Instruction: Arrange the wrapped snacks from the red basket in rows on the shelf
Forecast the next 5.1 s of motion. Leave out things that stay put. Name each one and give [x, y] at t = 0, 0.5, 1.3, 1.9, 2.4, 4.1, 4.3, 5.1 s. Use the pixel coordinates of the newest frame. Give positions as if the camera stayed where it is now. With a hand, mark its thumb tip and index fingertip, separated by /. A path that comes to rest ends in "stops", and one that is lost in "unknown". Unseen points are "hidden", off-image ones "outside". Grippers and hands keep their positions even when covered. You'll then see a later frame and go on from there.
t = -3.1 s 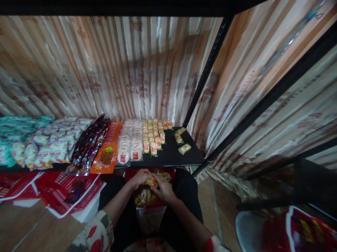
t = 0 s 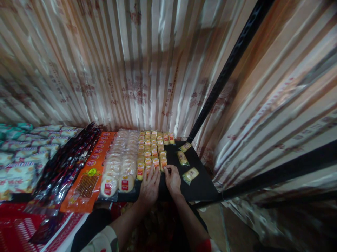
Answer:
left hand: [158, 183]/[161, 172] [162, 182]/[165, 171] [163, 182]/[166, 171] [164, 183]/[167, 172] [157, 210]/[159, 197] [137, 225]/[140, 212] [137, 225]/[141, 218] unknown
right hand: [166, 167]/[165, 169] [167, 166]/[166, 168] [165, 161]/[167, 155] [168, 171]/[169, 164] [160, 198]/[157, 188] unknown

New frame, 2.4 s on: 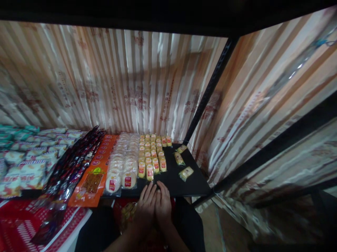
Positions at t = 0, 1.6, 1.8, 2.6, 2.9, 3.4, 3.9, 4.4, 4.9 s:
small yellow wrapped snack with red label: hidden hidden hidden [139, 218] [140, 216] [146, 215] [158, 218] [163, 214] [164, 198]
left hand: [157, 202]/[159, 192] [138, 221]/[141, 209] [138, 221]/[141, 214] unknown

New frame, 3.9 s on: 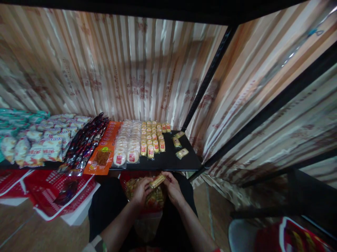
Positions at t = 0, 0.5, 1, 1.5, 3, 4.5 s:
small yellow wrapped snack with red label: [157, 181] [162, 179] [163, 168] [167, 163] [157, 150] [157, 150]
left hand: [151, 180]/[151, 180] [159, 183]/[157, 179] [162, 174]/[159, 172] [163, 171]/[164, 167] [151, 165]/[153, 158] [150, 168]/[154, 161]
right hand: [162, 178]/[163, 175] [165, 175]/[166, 173] [166, 172]/[166, 167] [165, 168]/[166, 164] [158, 155]/[159, 153] [160, 158]/[158, 156]

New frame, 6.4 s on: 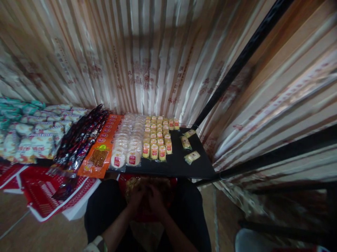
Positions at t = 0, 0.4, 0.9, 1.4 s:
small yellow wrapped snack with red label: hidden [151, 183] [156, 183] [166, 180]
left hand: [145, 190]/[146, 188] [151, 186]/[151, 182] [154, 188]/[154, 180] [164, 184]/[164, 173]
right hand: [150, 192]/[145, 186] [153, 190]/[151, 181] [163, 189]/[162, 180] [177, 183]/[173, 178]

